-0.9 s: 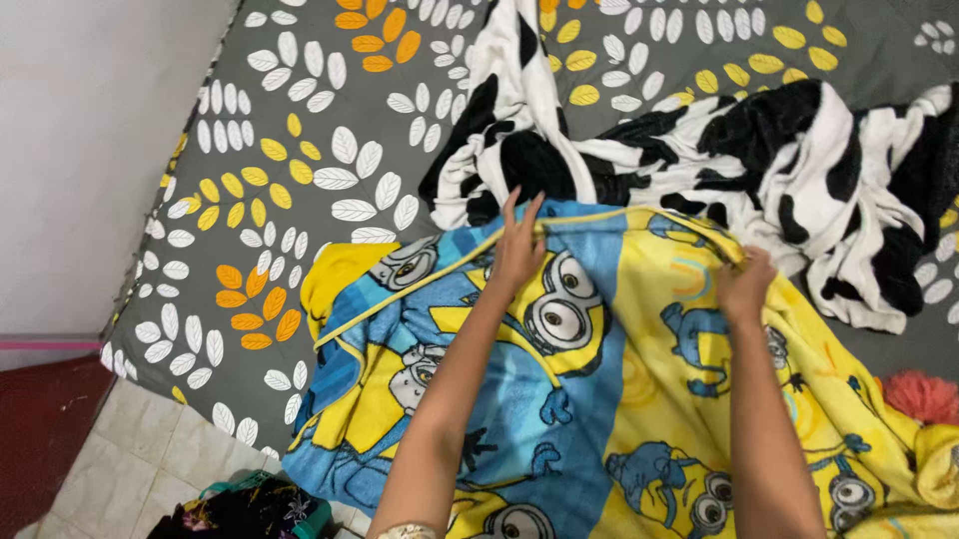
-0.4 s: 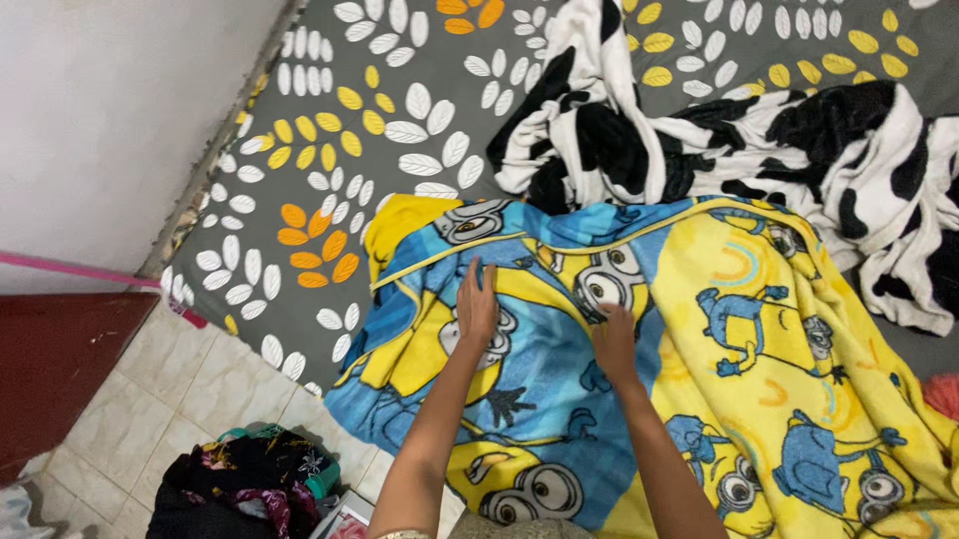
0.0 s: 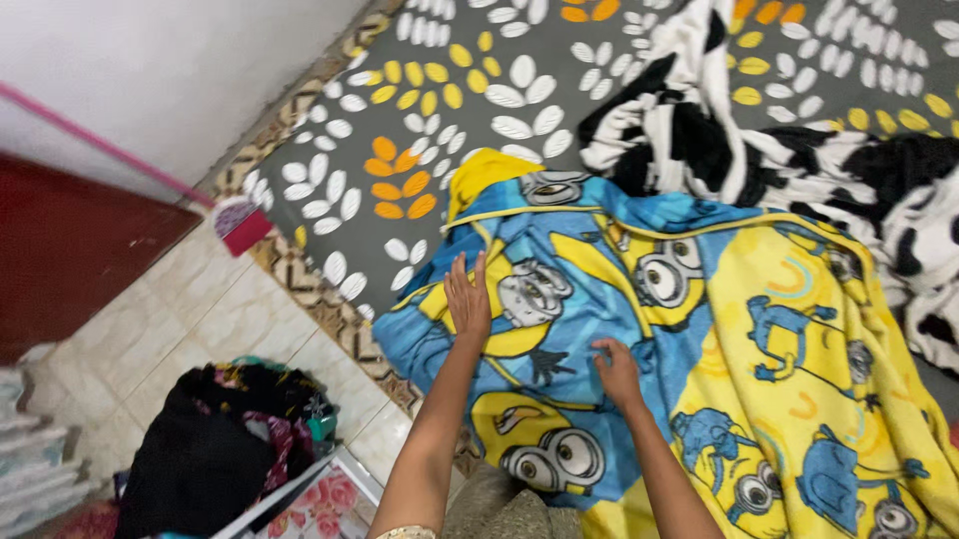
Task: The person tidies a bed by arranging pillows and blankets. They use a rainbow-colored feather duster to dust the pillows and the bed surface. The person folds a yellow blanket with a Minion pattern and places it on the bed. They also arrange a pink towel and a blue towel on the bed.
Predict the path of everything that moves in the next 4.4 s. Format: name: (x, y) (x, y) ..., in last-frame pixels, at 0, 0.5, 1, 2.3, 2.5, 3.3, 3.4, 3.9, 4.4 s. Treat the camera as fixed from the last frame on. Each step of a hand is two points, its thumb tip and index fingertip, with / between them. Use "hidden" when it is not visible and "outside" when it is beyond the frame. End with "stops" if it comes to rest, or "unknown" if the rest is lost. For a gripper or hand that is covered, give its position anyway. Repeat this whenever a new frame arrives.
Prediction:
yellow and blue Minion blanket: (689, 359) (700, 360) (679, 354) (660, 330) (648, 354) (596, 334) (603, 346) (581, 323) (525, 268)
left hand: (476, 285)/(479, 253) (449, 311)/(430, 273) (466, 312)/(462, 314) (490, 269)/(485, 267) (498, 268)/(496, 261) (448, 173)/(458, 154) (442, 176)/(454, 158) (439, 129)/(458, 137) (434, 82)/(451, 59)
right hand: (594, 354)/(595, 342) (559, 383)/(558, 375) (456, 374)/(481, 346) (428, 350)/(435, 341) (423, 359)/(439, 343) (373, 323)/(393, 311) (376, 324)/(394, 316) (335, 306)/(350, 300) (282, 207)/(289, 214)

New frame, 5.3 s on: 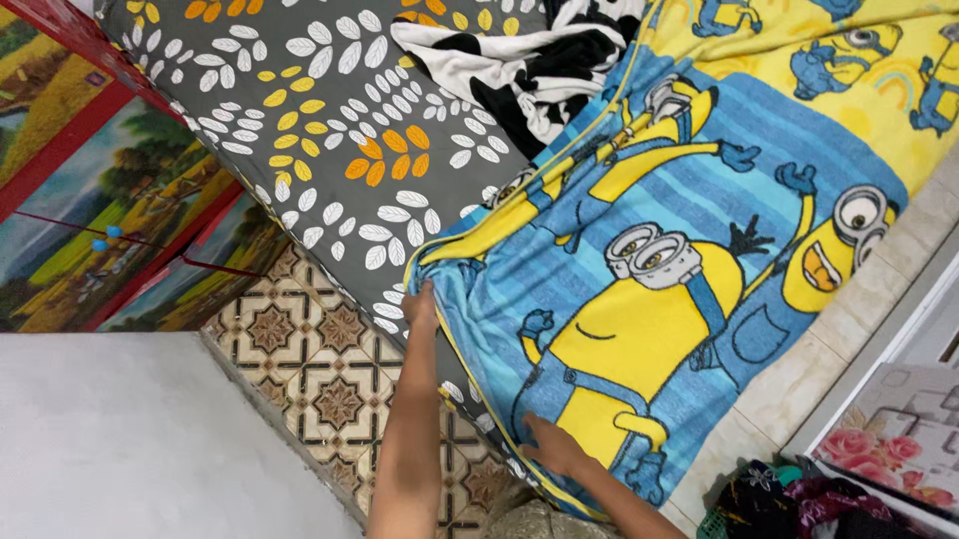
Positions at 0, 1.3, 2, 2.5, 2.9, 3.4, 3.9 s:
yellow and blue Minion blanket: (719, 187) (642, 223) (640, 184) (701, 195) (731, 156) (773, 95) (847, 14)
left hand: (430, 270)/(409, 284) (521, 402)/(524, 381) (483, 443)/(499, 430) (476, 317)/(469, 296) (452, 241)/(467, 226) (532, 106)/(551, 99) outside
right hand: (523, 451)/(525, 421) (550, 488)/(559, 462) (509, 471)/(519, 453) (589, 473)/(591, 456) (653, 453)/(648, 430) (716, 371)/(726, 354) (841, 268)/(835, 275)

